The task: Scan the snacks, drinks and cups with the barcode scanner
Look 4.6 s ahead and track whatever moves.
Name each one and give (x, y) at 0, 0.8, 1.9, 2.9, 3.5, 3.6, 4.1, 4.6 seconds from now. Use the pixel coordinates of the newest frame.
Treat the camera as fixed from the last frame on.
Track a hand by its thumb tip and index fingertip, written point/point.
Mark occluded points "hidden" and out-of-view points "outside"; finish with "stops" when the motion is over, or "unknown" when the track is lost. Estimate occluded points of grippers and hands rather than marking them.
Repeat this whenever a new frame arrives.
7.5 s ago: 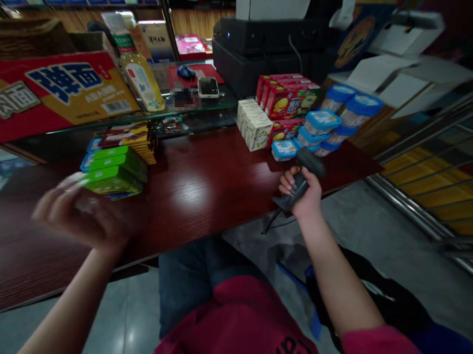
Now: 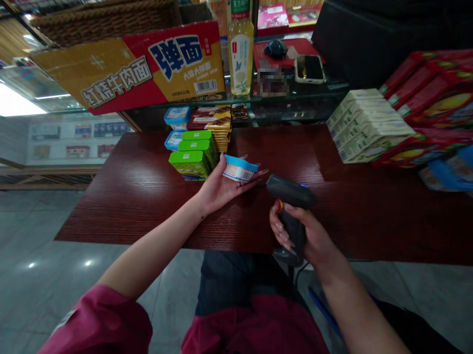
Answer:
black barcode scanner: (290, 214) (298, 220) (292, 216) outside outside outside (425, 224) (302, 216)
rectangular blue-lidded snack tub: (240, 169) (210, 196) (169, 133) stops
rectangular blue-lidded snack tub: (460, 167) (460, 167) (460, 167) (460, 167) (465, 158) (467, 161) (288, 173) (239, 162)
left hand: (225, 152)/(249, 157) (192, 196)/(200, 175) (171, 145)/(160, 123) unknown
right hand: (284, 206)/(278, 215) (289, 206)/(284, 213) (283, 203)/(279, 211) outside outside outside (421, 204)/(410, 212) (296, 207)/(287, 214)

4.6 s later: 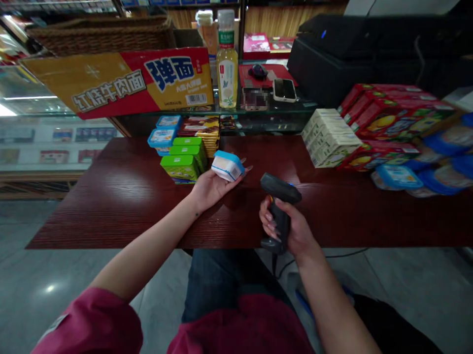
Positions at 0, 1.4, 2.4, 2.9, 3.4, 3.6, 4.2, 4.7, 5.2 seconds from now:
black barcode scanner: (279, 209) (276, 211) (297, 207) (437, 231) (448, 231) (432, 226) (273, 210) (278, 212) (279, 211)
rectangular blue-lidded snack tub: (228, 166) (142, 117) (165, 111) stops
rectangular blue-lidded snack tub: (396, 178) (396, 178) (396, 178) (396, 178) (390, 184) (344, 176) (231, 171) (238, 166) (237, 166)
left hand: (225, 166)/(239, 161) (128, 114)/(123, 115) (192, 118)/(188, 104) (374, 200)/(390, 182) (394, 188)/(402, 181) (346, 174)/(347, 172) (222, 160)/(233, 154) (230, 161)/(239, 156) (224, 158)/(239, 157)
right hand: (274, 202)/(268, 209) (267, 203)/(264, 209) (293, 196)/(287, 201) (463, 218)/(440, 222) (471, 221)/(451, 226) (451, 214)/(430, 219) (268, 199)/(262, 206) (273, 200)/(267, 208) (272, 202)/(266, 210)

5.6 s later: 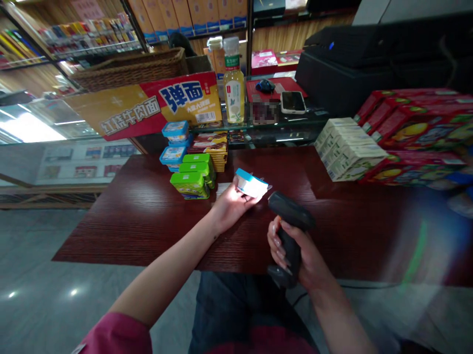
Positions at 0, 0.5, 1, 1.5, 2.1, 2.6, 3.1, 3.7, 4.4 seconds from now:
black barcode scanner: (289, 234) (297, 235) (294, 236) (291, 231) (355, 233) outside outside outside (308, 235)
rectangular blue-lidded snack tub: (251, 185) (241, 188) (164, 147) (169, 145) (166, 142) stops
round blue-lidded snack cup: outside outside outside outside outside outside outside outside (269, 181)
left hand: (242, 181)/(250, 172) (239, 204)/(220, 181) (171, 153)/(154, 148) (174, 158)/(165, 146) (206, 197)/(207, 176) (444, 216)/outside outside outside (274, 183)/(265, 165)
right hand: (279, 222)/(275, 232) (291, 223)/(285, 228) (284, 223)/(285, 228) (282, 220)/(283, 226) (352, 221)/(343, 223) outside outside outside (300, 217)/(293, 224)

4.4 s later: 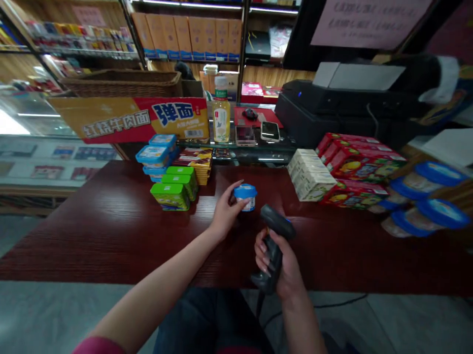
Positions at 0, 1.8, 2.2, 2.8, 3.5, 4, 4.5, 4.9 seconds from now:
black barcode scanner: (273, 248) (281, 249) (393, 270) (470, 288) (463, 287) (270, 247) (263, 245) (265, 251)
round blue-lidded snack cup: (245, 198) hidden (149, 193) stops
round blue-lidded snack cup: (435, 216) (435, 216) (435, 216) (440, 215) (386, 212) (241, 195) (236, 192) (210, 200)
right hand: (268, 231)/(262, 238) (282, 239)/(278, 241) (400, 255)/(382, 253) outside/(466, 278) outside/(452, 276) (264, 233)/(259, 238) (258, 231)/(254, 237) (259, 235)/(257, 238)

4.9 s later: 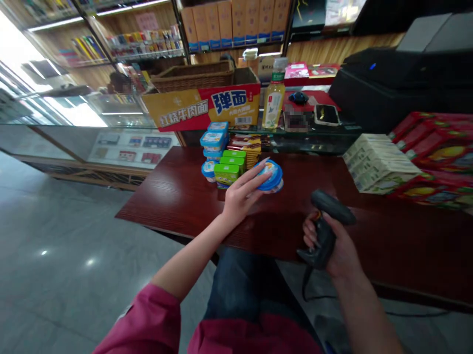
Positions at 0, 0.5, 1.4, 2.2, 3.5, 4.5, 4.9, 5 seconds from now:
black barcode scanner: (324, 228) (323, 227) (437, 246) outside (307, 220) (311, 225) stops
round blue-lidded snack cup: (270, 177) (201, 155) (206, 158) stops
round blue-lidded snack cup: outside outside outside outside (270, 183) (249, 196) (211, 187) (204, 185)
left hand: (263, 187)/(268, 171) (201, 162)/(202, 151) (264, 179)/(275, 165) outside (273, 181)/(273, 171) (255, 209)/(253, 188) unknown
right hand: (319, 213)/(313, 217) (314, 216)/(314, 218) (446, 232)/(429, 236) outside (302, 210)/(296, 215) (303, 213)/(300, 216) stops

